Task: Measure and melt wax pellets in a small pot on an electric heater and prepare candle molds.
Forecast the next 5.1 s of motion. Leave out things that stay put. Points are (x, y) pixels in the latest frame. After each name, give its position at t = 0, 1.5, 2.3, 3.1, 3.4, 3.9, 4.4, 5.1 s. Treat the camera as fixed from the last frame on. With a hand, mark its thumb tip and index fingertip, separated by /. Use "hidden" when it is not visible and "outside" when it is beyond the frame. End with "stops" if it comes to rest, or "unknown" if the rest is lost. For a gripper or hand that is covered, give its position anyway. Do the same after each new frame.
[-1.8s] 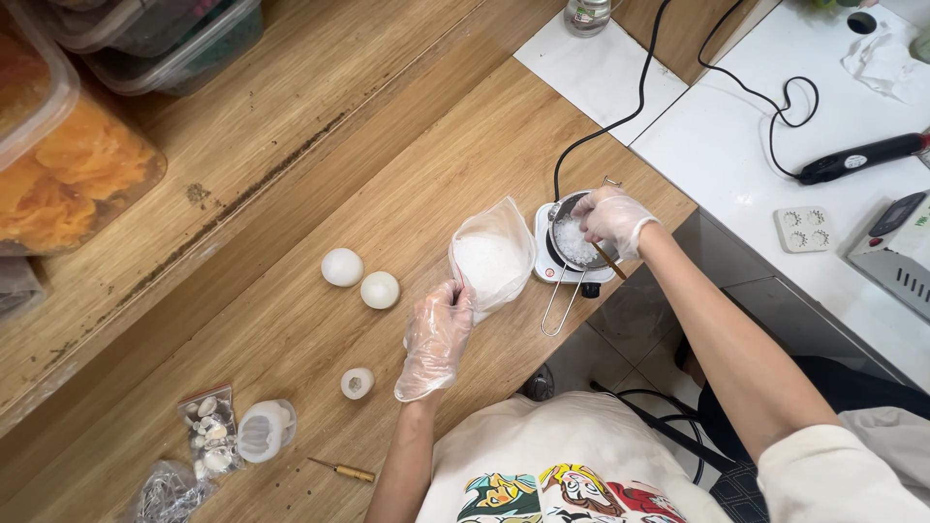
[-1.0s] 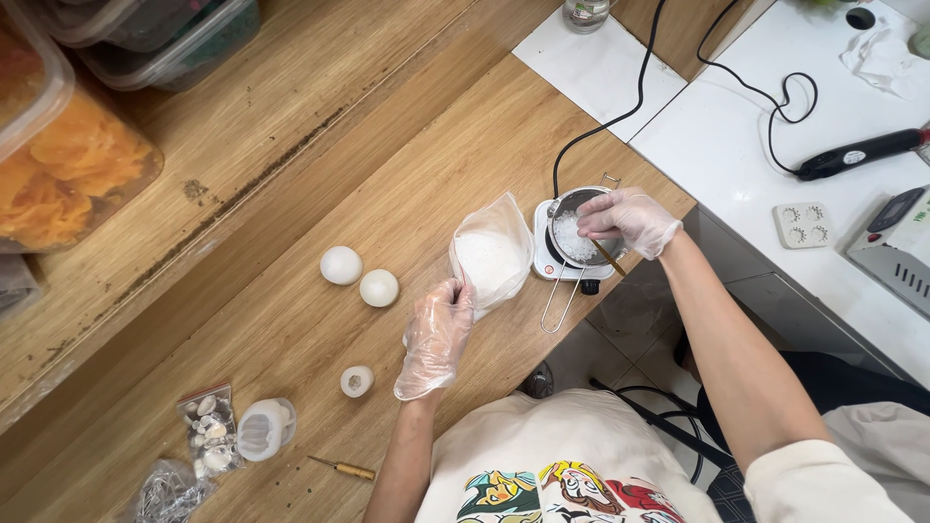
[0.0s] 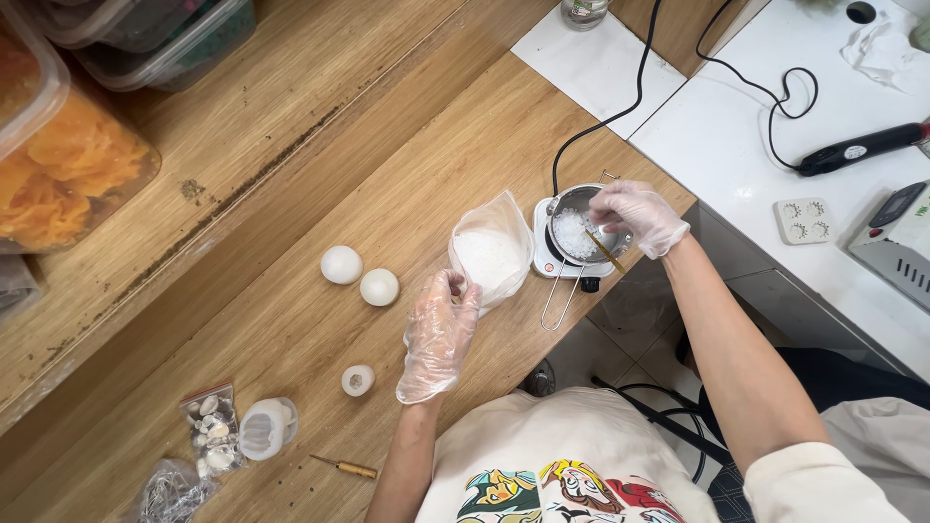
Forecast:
clear zip bag of white wax pellets: (490, 254) (398, 177) stops
thin gold stirring spoon: (603, 250) (603, 250) (621, 210) (623, 221) (629, 206) (639, 200) (624, 242) (622, 216)
left hand: (478, 286)/(463, 286) (366, 196)/(361, 199) (581, 302)/(552, 280) (572, 273)/(561, 287) (565, 268)/(546, 238) stops
right hand: (594, 197)/(602, 201) (594, 167)/(584, 152) (640, 214)/(635, 216) (627, 232)/(623, 229) (640, 211)/(633, 207) (649, 209)/(638, 210) (643, 233)/(633, 240) (633, 214)/(622, 208)

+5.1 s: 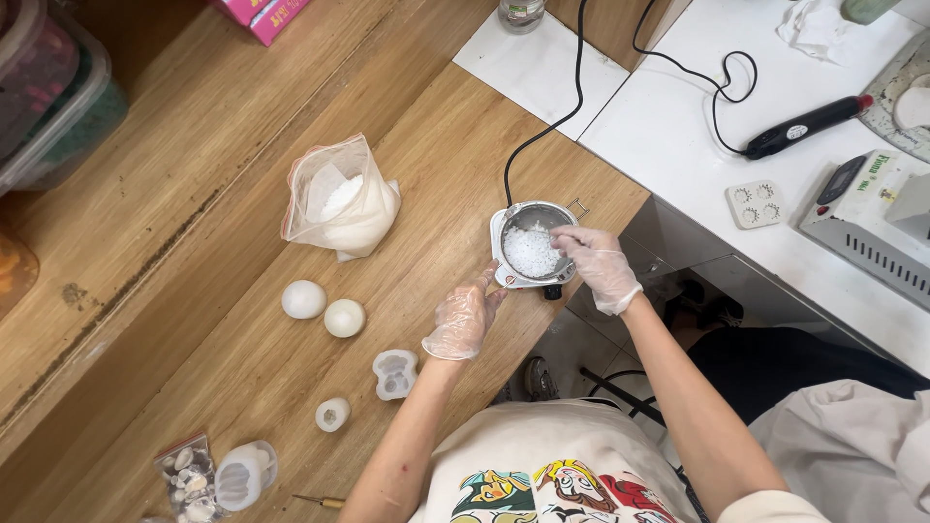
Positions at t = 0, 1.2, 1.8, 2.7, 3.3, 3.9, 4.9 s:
thin gold stirring spoon: (561, 237) (561, 233) (563, 253) (577, 238) (550, 235) (556, 256) (552, 252)
right hand: (571, 235)/(562, 228) (576, 236)/(566, 234) (571, 238)/(563, 244) (580, 220)/(577, 228) (565, 234)/(557, 234) (578, 245)/(569, 248) (569, 249)/(559, 250)

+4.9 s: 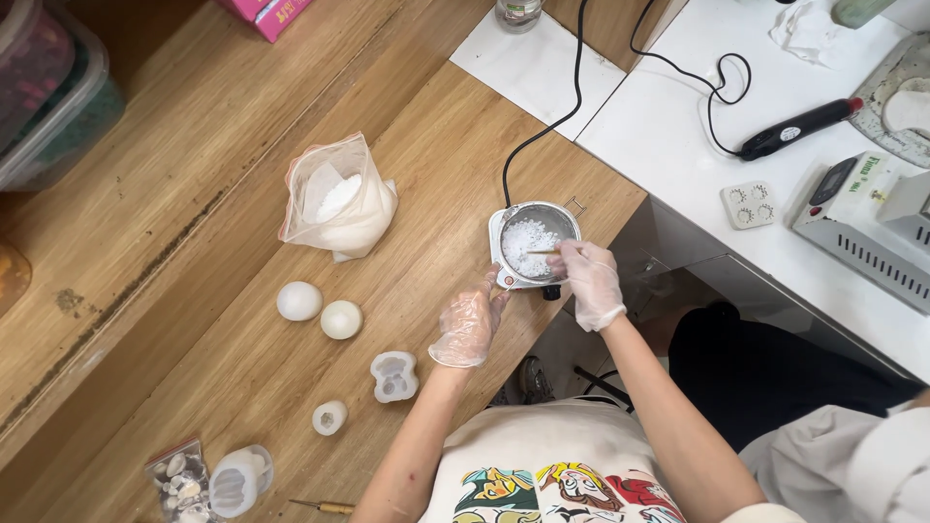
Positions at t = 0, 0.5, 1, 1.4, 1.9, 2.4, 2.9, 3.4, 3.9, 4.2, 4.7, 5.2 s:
thin gold stirring spoon: (549, 251) (573, 225) (564, 250) (542, 263) (563, 235) (553, 257) (524, 258) (569, 235) (545, 256) (535, 262) (559, 227) (557, 264)
right hand: (566, 248)/(556, 249) (592, 228)/(584, 226) (575, 254)/(570, 261) (551, 278)/(547, 276) (572, 252)/(568, 256) (569, 263)/(566, 260) (535, 269)/(528, 274) (581, 243)/(574, 238) (553, 258)/(551, 255) (545, 271)/(546, 270) (566, 236)/(567, 250) (570, 256)/(561, 263)

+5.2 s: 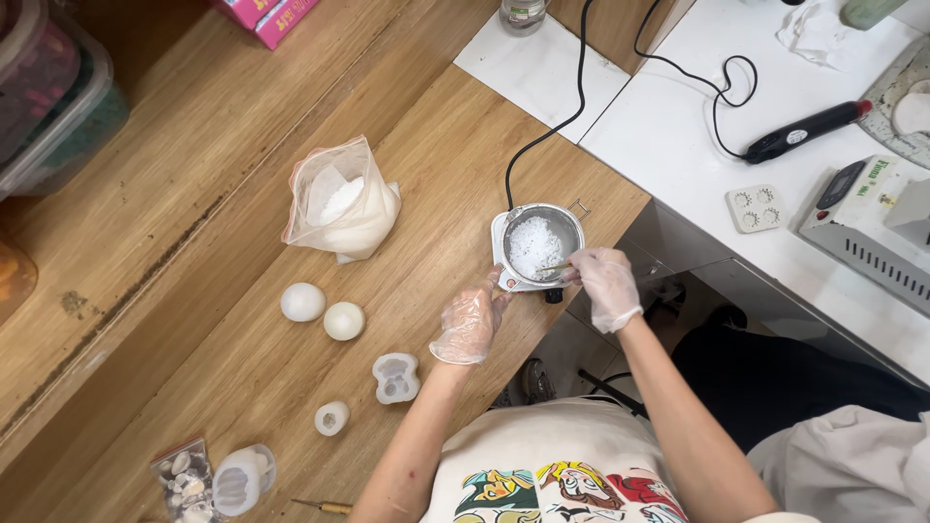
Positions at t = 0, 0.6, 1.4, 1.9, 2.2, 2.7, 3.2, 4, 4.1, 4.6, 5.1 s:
thin gold stirring spoon: (559, 266) (576, 228) (557, 226) (555, 262) (572, 238) (570, 265) (571, 232) (575, 249) (575, 256) (571, 237) (560, 275)
right hand: (573, 258)/(563, 264) (588, 233)/(582, 229) (564, 229)/(561, 233) (571, 261)/(563, 264) (590, 239)/(581, 238) (589, 257)/(581, 257) (584, 240)/(576, 234) (588, 246)/(584, 244) (588, 254)/(584, 252) (585, 247)/(579, 248) (581, 277)/(574, 277)

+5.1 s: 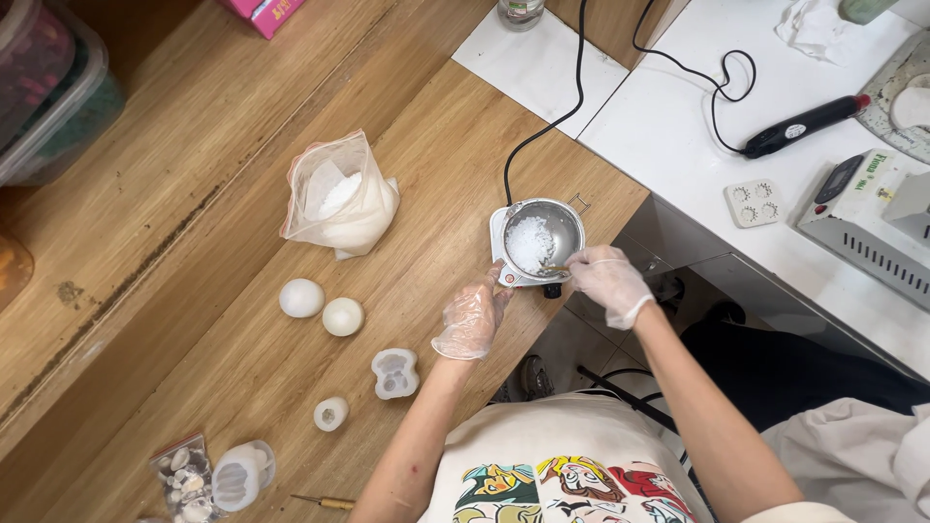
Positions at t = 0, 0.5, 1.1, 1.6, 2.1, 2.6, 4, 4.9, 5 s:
thin gold stirring spoon: (559, 267) (570, 244) (562, 234) (541, 248) (559, 256) (563, 251) (546, 238) (554, 262) (545, 254)
right hand: (581, 269)/(574, 269) (593, 250)/(583, 248) (584, 248)/(578, 246) (555, 259)/(554, 259) (575, 262)/(573, 264) (579, 254)/(585, 259) (559, 235)/(557, 232) (577, 266)/(566, 271) (569, 273)/(560, 276)

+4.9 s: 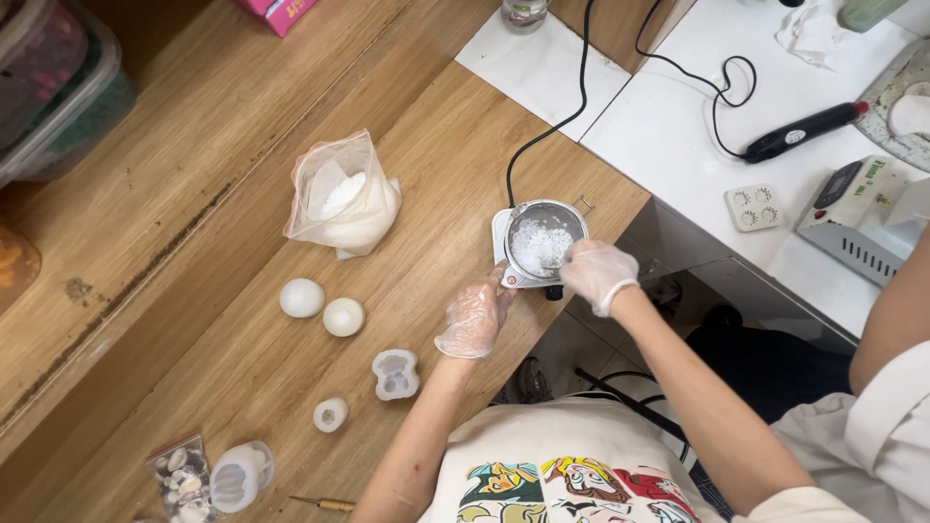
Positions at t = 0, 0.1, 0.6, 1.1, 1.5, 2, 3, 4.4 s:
thin gold stirring spoon: (555, 266) (546, 257) (568, 264) (565, 260) (561, 268) (568, 240) (559, 219) (549, 278)
left hand: (515, 295)/(503, 264) (515, 294)/(503, 264) (516, 293)/(504, 263) (516, 296)/(503, 266) (515, 296)/(504, 266) (517, 293)/(505, 262) (460, 277)/(436, 261) (453, 297)/(430, 271)
right hand: (579, 270)/(567, 275) (570, 276)/(561, 280) (585, 272)/(584, 271) (584, 260)/(582, 261) (581, 262)/(595, 267) (580, 248)/(580, 242) (574, 234)/(566, 223) (570, 277)/(564, 273)

